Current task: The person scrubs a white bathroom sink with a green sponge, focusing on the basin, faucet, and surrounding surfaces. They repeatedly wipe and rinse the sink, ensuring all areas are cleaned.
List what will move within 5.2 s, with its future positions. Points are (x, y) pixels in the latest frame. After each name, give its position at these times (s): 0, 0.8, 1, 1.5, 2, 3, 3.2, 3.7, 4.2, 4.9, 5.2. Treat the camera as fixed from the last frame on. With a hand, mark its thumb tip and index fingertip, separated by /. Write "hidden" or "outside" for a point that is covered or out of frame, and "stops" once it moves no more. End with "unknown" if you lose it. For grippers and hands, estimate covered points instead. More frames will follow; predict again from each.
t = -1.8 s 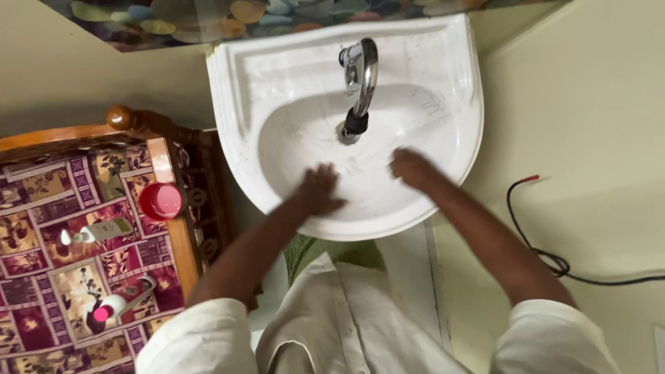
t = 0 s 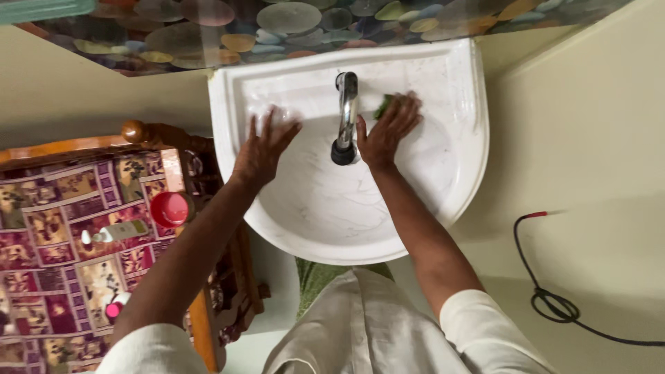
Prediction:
green scrub sponge: (386, 106) (342, 70) (321, 78) (333, 69) (340, 81) (355, 164) (360, 179) (360, 185) (363, 174) (370, 178) (370, 179)
black faucet nozzle: (343, 153) (334, 149) (331, 147) (325, 145) (354, 149) (355, 156) (361, 160) (348, 167) (153, 185) (180, 165) (181, 164)
curved chrome faucet spout: (349, 102) (326, 84) (323, 94) (326, 91) (341, 109) (354, 110) (347, 102) stops
left hand: (269, 146)/(284, 117) (329, 91)/(322, 62) (306, 79)/(304, 59) (297, 80)/(308, 65) (304, 91)/(320, 64) (322, 112)/(337, 93) (326, 127)/(342, 113) (353, 179)/(349, 153) (178, 177)/(158, 174) (186, 162)/(178, 165) (189, 165)/(181, 165)
right hand: (360, 119)/(390, 97) (349, 73)/(330, 60) (329, 85)/(311, 75) (341, 75)/(321, 74) (351, 92)/(334, 59) (371, 145)/(360, 139) (378, 154)/(359, 150) (372, 152)/(352, 164) (362, 159)/(357, 156) (368, 164)/(367, 159) (367, 164)/(367, 160)

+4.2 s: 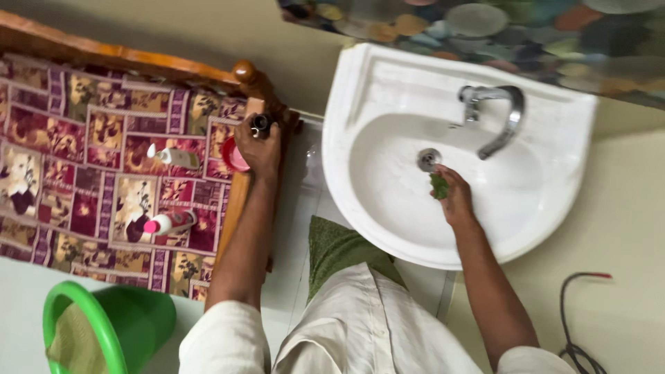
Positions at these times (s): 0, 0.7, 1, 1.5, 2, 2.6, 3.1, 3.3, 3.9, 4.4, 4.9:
green scrub sponge: (439, 186) (449, 192) (449, 193) (456, 179) (506, 131) (509, 141) (510, 150) (515, 144) (528, 126) (539, 112) (504, 92)
curved chrome faucet spout: (515, 113) (515, 113) (515, 113) (515, 113) (519, 100) (523, 124) (539, 119) (505, 146) (503, 136) (500, 137) (523, 100)
left hand: (276, 126)/(259, 117) (259, 113)/(250, 113) (261, 117)/(252, 114) (264, 105)/(254, 96) (466, 123)/(483, 146) (485, 119)/(489, 149) (459, 103)/(474, 98) (524, 104)/(530, 97) (531, 96)/(518, 97) (529, 85)/(528, 65) (529, 98)/(520, 83)
right hand: (445, 172)/(439, 167) (452, 178)/(450, 174) (453, 178)/(451, 174) (469, 173)/(474, 163) (488, 140)/(492, 133) (535, 98)/(515, 108) (491, 151)/(493, 146) (474, 148)/(485, 133) (469, 134)/(470, 143) (560, 106)/(545, 88) (501, 63)/(490, 83)

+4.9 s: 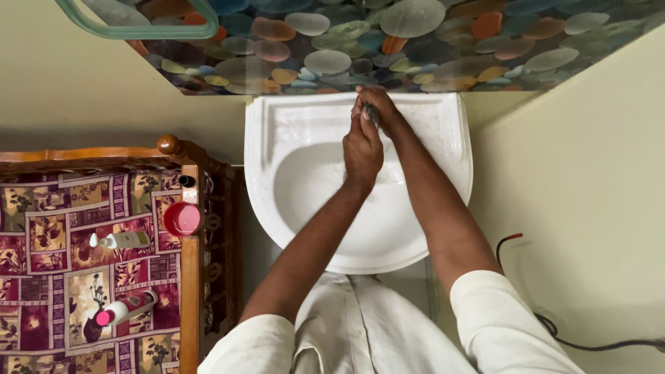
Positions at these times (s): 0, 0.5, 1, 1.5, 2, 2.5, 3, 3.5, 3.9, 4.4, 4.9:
green scrub sponge: (371, 109) hidden hidden hidden (361, 118) (371, 145) (378, 162) (385, 135) (393, 106) (384, 112) (382, 125)
left hand: (367, 113)/(364, 103) (365, 118)/(374, 124) (366, 123)/(374, 127) (363, 122)/(373, 127) (365, 125)/(376, 124) (363, 123)/(377, 135) (360, 125)/(374, 139) (358, 127)/(373, 135) stops
right hand: (360, 88)/(358, 105) (350, 106)/(351, 117) (352, 112)/(357, 123) (332, 123)/(340, 127) (387, 115)/(388, 99) (358, 181)/(359, 166) (375, 173)/(376, 175) (326, 235)/(318, 224) (389, 115)/(386, 99) (386, 116)/(391, 101) (383, 138)/(383, 119)

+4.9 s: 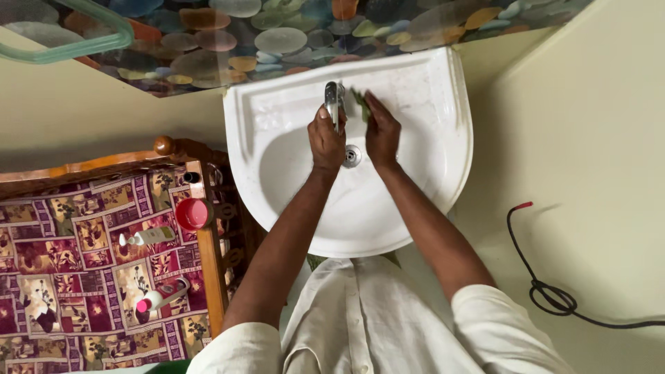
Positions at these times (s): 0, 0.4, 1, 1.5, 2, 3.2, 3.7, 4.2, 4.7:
green scrub sponge: (362, 103) (318, 104) (257, 105) (257, 112) hidden (298, 100) hidden hidden hidden
left hand: (321, 109)/(344, 115) (331, 113)/(348, 120) (260, 152)/(232, 143) (256, 151)/(227, 141) (256, 151)/(223, 137) (254, 145)/(229, 129) (257, 144)/(231, 126) (287, 148)/(258, 114) (302, 149)/(283, 99)
right hand: (365, 117)/(361, 97) (338, 159)/(337, 152) (249, 132)/(269, 104) (261, 139)/(256, 111) (220, 132)/(219, 105) (280, 137)/(287, 108) (389, 129)/(420, 100) (361, 113)/(393, 81) (386, 74)/(434, 59)

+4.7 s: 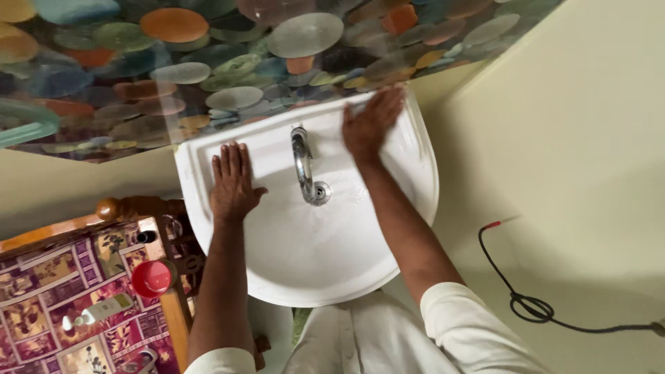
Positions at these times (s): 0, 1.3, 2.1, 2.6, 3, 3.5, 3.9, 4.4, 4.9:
green scrub sponge: hidden (359, 105) (341, 161) (281, 233) (371, 168) (273, 249) (373, 186) (340, 183) (261, 207)
left hand: (267, 192)/(240, 145) (270, 191)/(240, 142) (269, 191)/(240, 142) (270, 192)/(241, 143) (273, 190)/(243, 142) (271, 186)/(241, 139) (272, 187)/(242, 140) (275, 176)/(244, 141) (275, 175)/(245, 139)
right hand: (341, 109)/(383, 90) (353, 102)/(361, 95) (345, 172)/(341, 166) (275, 265)/(281, 231) (375, 205)/(365, 168) (276, 277)/(277, 245) (354, 231)/(364, 188) (316, 214)/(332, 180) (239, 232)/(253, 203)

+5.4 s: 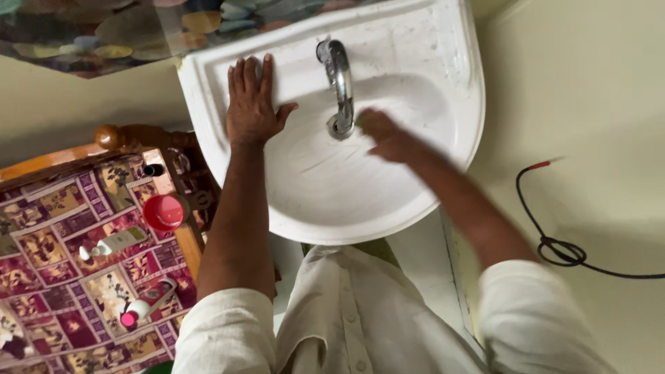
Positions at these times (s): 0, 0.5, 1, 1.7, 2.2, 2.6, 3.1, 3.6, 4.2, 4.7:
green scrub sponge: (364, 121) (334, 145) (304, 169) (275, 174) (342, 114) (400, 62) (382, 68) outside (369, 49) hidden
left hand: (299, 104)/(265, 56) (296, 105)/(263, 58) (297, 106)/(263, 58) (298, 107)/(263, 60) (295, 108)/(261, 59) (298, 108)/(261, 60) (296, 108)/(257, 60) (301, 108)/(257, 55) (297, 111)/(262, 63) (283, 112)/(289, 76)
right hand: (364, 157)/(352, 128) (356, 137)/(366, 138) (312, 201)/(308, 158) (280, 212)/(267, 181) (358, 140)/(344, 106) (376, 102)/(399, 62) (358, 111)/(385, 59) outside (345, 78)/(376, 30) (334, 95)/(350, 41)

